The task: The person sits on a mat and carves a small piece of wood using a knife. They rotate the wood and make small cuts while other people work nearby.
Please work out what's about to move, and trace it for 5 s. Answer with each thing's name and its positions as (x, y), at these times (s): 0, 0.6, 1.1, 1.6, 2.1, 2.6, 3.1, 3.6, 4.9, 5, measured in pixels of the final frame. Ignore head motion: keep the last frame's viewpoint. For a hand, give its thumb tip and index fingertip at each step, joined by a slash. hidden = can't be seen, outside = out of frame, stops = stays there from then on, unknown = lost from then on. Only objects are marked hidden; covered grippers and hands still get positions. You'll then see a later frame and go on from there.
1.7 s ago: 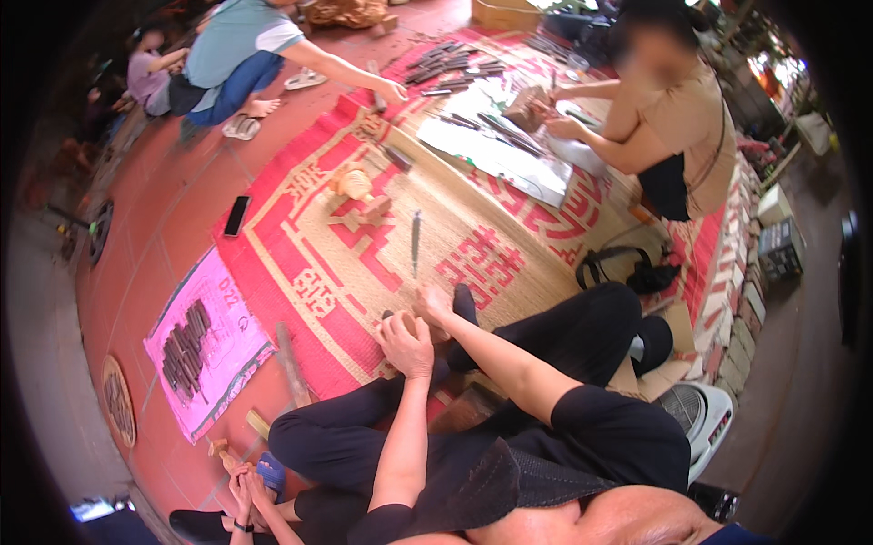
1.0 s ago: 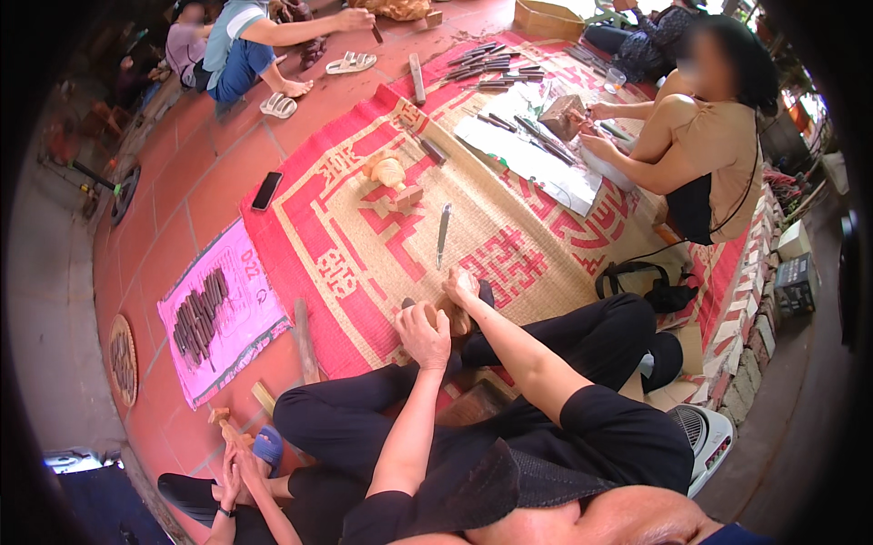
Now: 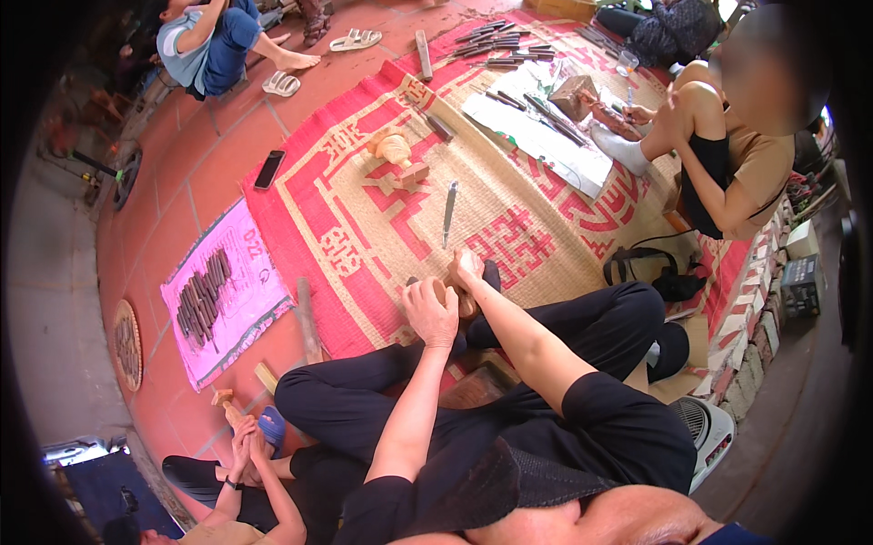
carved brown wooden figurine: (452, 297) (445, 297) (444, 295) (440, 305) (437, 311) (449, 307) (443, 311) (442, 314) (450, 314) (449, 315)
small piece of sandpaper: hidden hidden (502, 300) (500, 302) (500, 305) (501, 304) (440, 291) (436, 303) hidden hidden
left hand: (447, 290)/(432, 283) (433, 293)/(420, 285) (430, 285)/(410, 271) (422, 316)/(387, 296) (429, 333)/(393, 312) (444, 343)/(430, 315) (450, 337)/(426, 310) (449, 333)/(427, 310) (459, 341)/(437, 321) (459, 341)/(436, 320)
right hand: (448, 262)/(450, 260) (456, 257)/(463, 258) (489, 262)/(498, 267) (483, 262)/(493, 268) (482, 265)/(489, 268) (485, 266)/(491, 268) (444, 289)/(447, 289) (437, 297)/(441, 295) (448, 288)/(452, 283) (441, 293)/(445, 288)

